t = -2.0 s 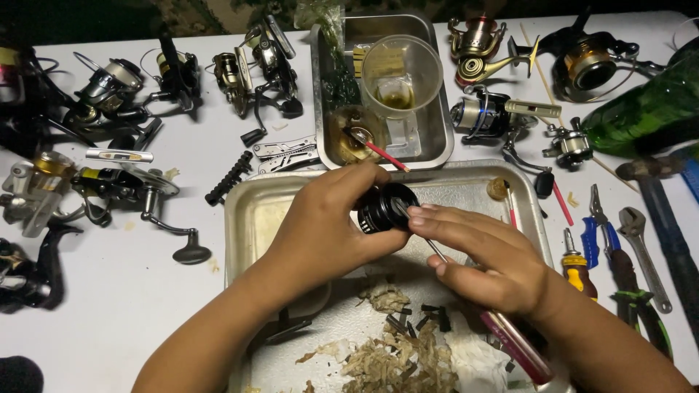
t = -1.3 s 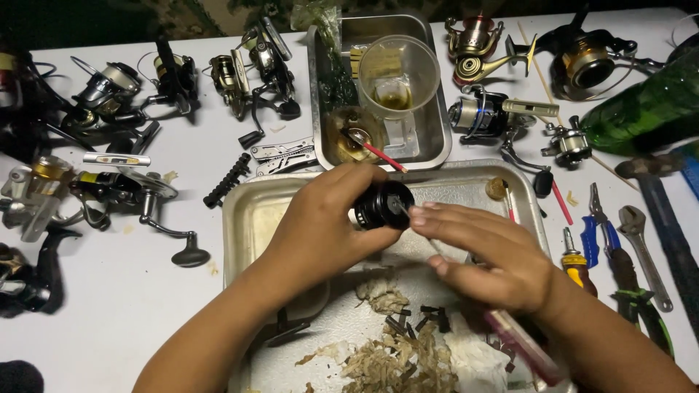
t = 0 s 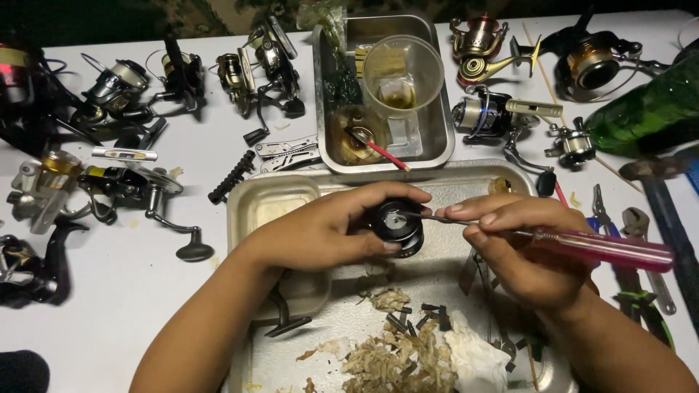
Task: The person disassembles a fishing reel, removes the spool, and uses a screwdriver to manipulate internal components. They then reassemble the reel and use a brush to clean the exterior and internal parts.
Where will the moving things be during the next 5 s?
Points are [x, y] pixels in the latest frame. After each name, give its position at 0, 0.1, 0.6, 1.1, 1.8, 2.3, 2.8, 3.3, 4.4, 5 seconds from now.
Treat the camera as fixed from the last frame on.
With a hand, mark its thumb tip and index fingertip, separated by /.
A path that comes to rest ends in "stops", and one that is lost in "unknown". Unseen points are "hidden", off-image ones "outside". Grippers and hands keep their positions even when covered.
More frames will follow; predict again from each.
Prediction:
black reel spool: [398, 225] [397, 223] [398, 228] [400, 227] [393, 226] [393, 228] [393, 228] [389, 212] [335, 208] [350, 221]
screwdriver with translucent red handle: [541, 237] [538, 236] [544, 258] [516, 280] [522, 284] [510, 279] [501, 281] [592, 253] [445, 250] [446, 259]
left hand: [395, 249]/[427, 200] [391, 246]/[425, 193] [392, 249]/[421, 206] [392, 248]/[421, 207] [399, 256]/[424, 210] [398, 258]/[427, 212] [396, 258]/[425, 210] [400, 250]/[416, 197] [358, 246]/[359, 190] [363, 261]/[372, 205]
right hand: [469, 238]/[481, 227] [467, 234]/[480, 227] [467, 244]/[481, 237] [441, 254]/[471, 252] [447, 258]/[476, 254] [440, 253]/[468, 252] [438, 256]/[463, 251] [535, 232]/[578, 224] [460, 267]/[455, 252] [503, 213]/[475, 165]

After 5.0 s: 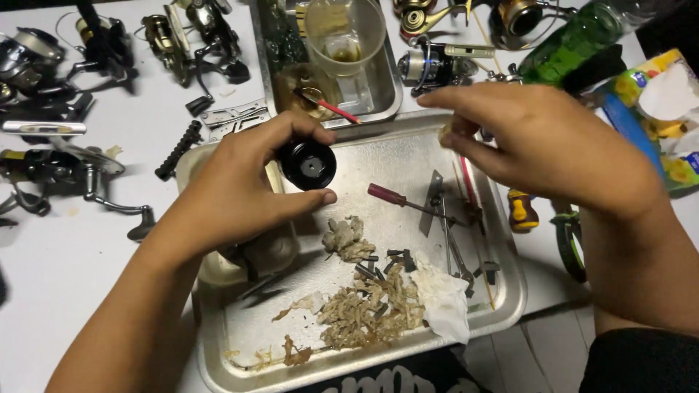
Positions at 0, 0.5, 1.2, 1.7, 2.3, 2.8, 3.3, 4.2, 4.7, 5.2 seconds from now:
black reel spool: [309, 164] [333, 190] [354, 165] [307, 157] [290, 165] [279, 168] [269, 172] [256, 144] [268, 177] [332, 171]
small stained tissue wad: [347, 238] [347, 238] [347, 238] [347, 238] [347, 238] [347, 238] [348, 242] [353, 280] stops
left hand: [326, 201]/[329, 145] [336, 221]/[352, 172] [337, 166]/[339, 157] [316, 198]/[317, 141] [306, 200]/[307, 142] [301, 201]/[295, 146] [294, 209]/[286, 147] [283, 183]/[268, 113] [302, 208]/[258, 121] [258, 230]/[223, 157]
right hand: [451, 142]/[422, 98] [442, 169]/[429, 153] [376, 206]/[353, 170] [451, 180]/[453, 174] [466, 245]/[445, 230] [441, 280]/[432, 271] [369, 244]/[357, 228] [375, 180]/[357, 166] [298, 197]/[251, 147] [343, 185]/[324, 135]

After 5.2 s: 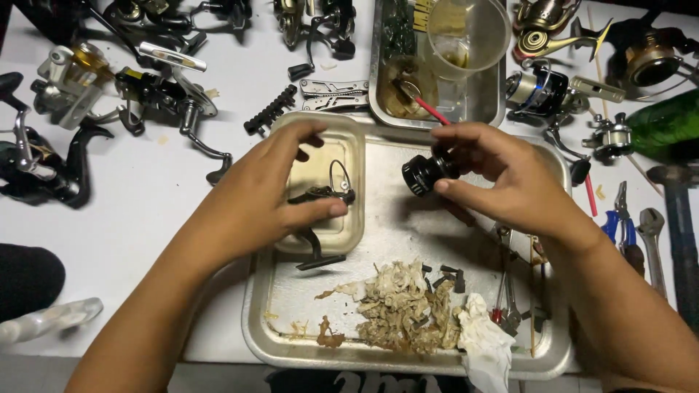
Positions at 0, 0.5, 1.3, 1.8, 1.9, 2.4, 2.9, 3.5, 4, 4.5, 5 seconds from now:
black reel spool: [430, 172] [414, 184] [418, 180] stops
dark spinning reel body: [319, 204] [327, 202] [187, 140] [226, 140] [264, 135] [460, 158] [455, 172] [441, 176] [426, 178] [425, 194] [382, 139]
left hand: [348, 209]/[329, 129] [327, 223]/[324, 187] [150, 153]/[195, 114] [252, 164]/[236, 118] [293, 162]/[279, 112] [468, 194]/[486, 149] [465, 204]/[483, 162] [444, 213]/[465, 158] [432, 217]/[451, 162] [432, 231]/[460, 180] [393, 177]/[416, 119]
right hand: [440, 190]/[434, 134] [418, 205]/[402, 163] [347, 179]/[356, 188] [336, 193]/[344, 190] [358, 177]/[360, 174] [528, 176]/[532, 158] [507, 193]/[504, 169] [488, 197]/[488, 170] [476, 197]/[481, 175] [463, 209]/[463, 199] [466, 195]/[462, 169]

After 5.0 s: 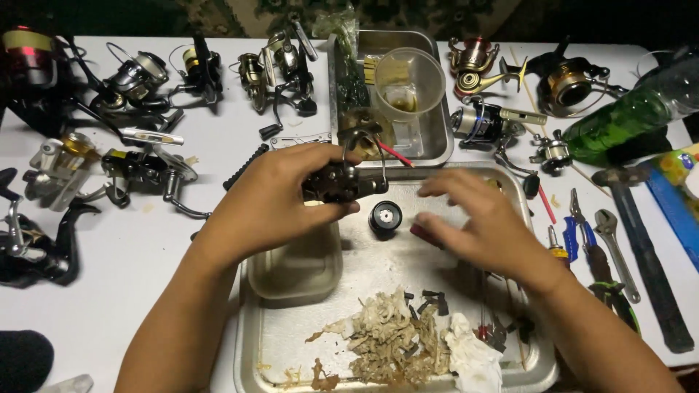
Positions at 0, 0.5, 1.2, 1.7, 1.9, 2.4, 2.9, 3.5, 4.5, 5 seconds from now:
black reel spool: [386, 217] [387, 217] [447, 162] [421, 177] [431, 170] [424, 176] [413, 191] [397, 194] [291, 99] [243, 179]
dark spinning reel body: [336, 180] [332, 177] [376, 201] [374, 204] [373, 204] [371, 202] [372, 199] [365, 196] [296, 146] [252, 218]
left hand: [350, 212]/[362, 160] [345, 207]/[347, 159] [396, 231]/[381, 188] [398, 233]/[382, 192] [396, 233]/[386, 178] [395, 232]/[388, 182] [399, 239]/[388, 167] [407, 238]/[391, 160] [267, 107]/[287, 114] [189, 187]/[246, 169]
right hand: [422, 218]/[416, 196] [390, 232]/[386, 201] [482, 160]/[475, 170] [451, 180]/[445, 176] [465, 168]/[461, 174] [455, 179]/[450, 176] [432, 202]/[439, 182] [404, 228]/[413, 192] [497, 203]/[497, 162] [592, 173]/[604, 150]

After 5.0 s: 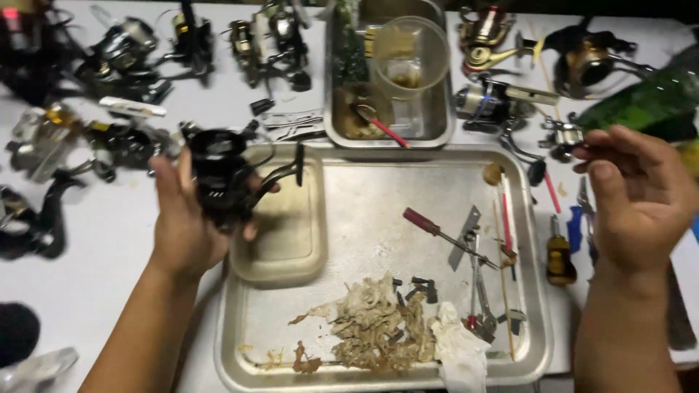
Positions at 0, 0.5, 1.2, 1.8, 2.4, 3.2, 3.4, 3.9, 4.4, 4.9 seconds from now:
black reel spool: [217, 155] [210, 144] [180, 166] [188, 173] [205, 174] [202, 171] [197, 164] [191, 165] [234, 101] [230, 139]
dark spinning reel body: [227, 196] [237, 187] [201, 205] [216, 207] [227, 205] [218, 207] [215, 203] [206, 202] [248, 156] [245, 183]
small stained tissue wad: [369, 296] [369, 296] [369, 296] [369, 296] [369, 296] [369, 296] [369, 296] [369, 296] [369, 296] [340, 295]
left hand: [155, 161]/[223, 144] [200, 170]/[203, 141] [164, 202]/[204, 181] [155, 192]/[205, 160] [172, 198]/[198, 158] [150, 180]/[221, 161] [175, 191]/[181, 143] [131, 183]/[193, 149] [220, 127]/[232, 91] [217, 157]/[231, 133]
right hand: [600, 159]/[617, 134] [618, 166]/[635, 142] [495, 188]/[527, 128] [479, 188]/[506, 126] [480, 178]/[519, 120] [388, 244]/[368, 211] [338, 242]/[310, 215] [352, 238]/[333, 219] [365, 301]/[344, 285] [356, 334]/[332, 307]

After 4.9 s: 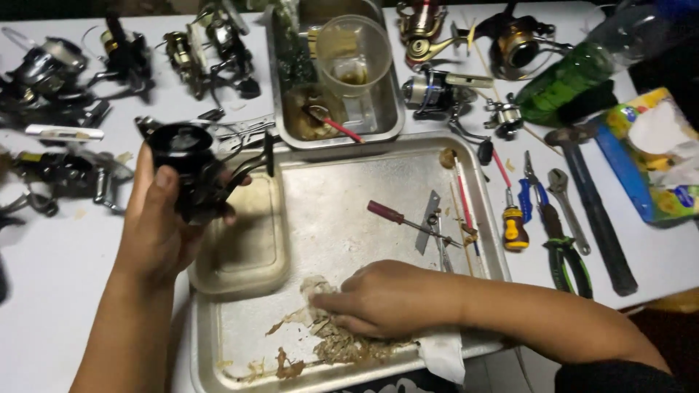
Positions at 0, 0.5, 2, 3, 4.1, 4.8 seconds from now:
black reel spool: [180, 150] [138, 175] [218, 173] [259, 166] [167, 125] [224, 159]
dark spinning reel body: [203, 192] [164, 213] [231, 203] [231, 185] [194, 172] [245, 199]
small stained tissue wad: [317, 291] [321, 288] [331, 288] [352, 294] stops
left hand: [168, 169]/[182, 144] [135, 215]/[172, 185] [210, 198]/[203, 148] [242, 206]/[226, 138] [145, 135]/[204, 140] [159, 160]/[242, 142]
right hand: [336, 325]/[309, 304] [345, 313]/[345, 311] [345, 315]/[344, 311] [336, 179]/[317, 140] [594, 104]/[583, 117] [413, 170]/[410, 137]

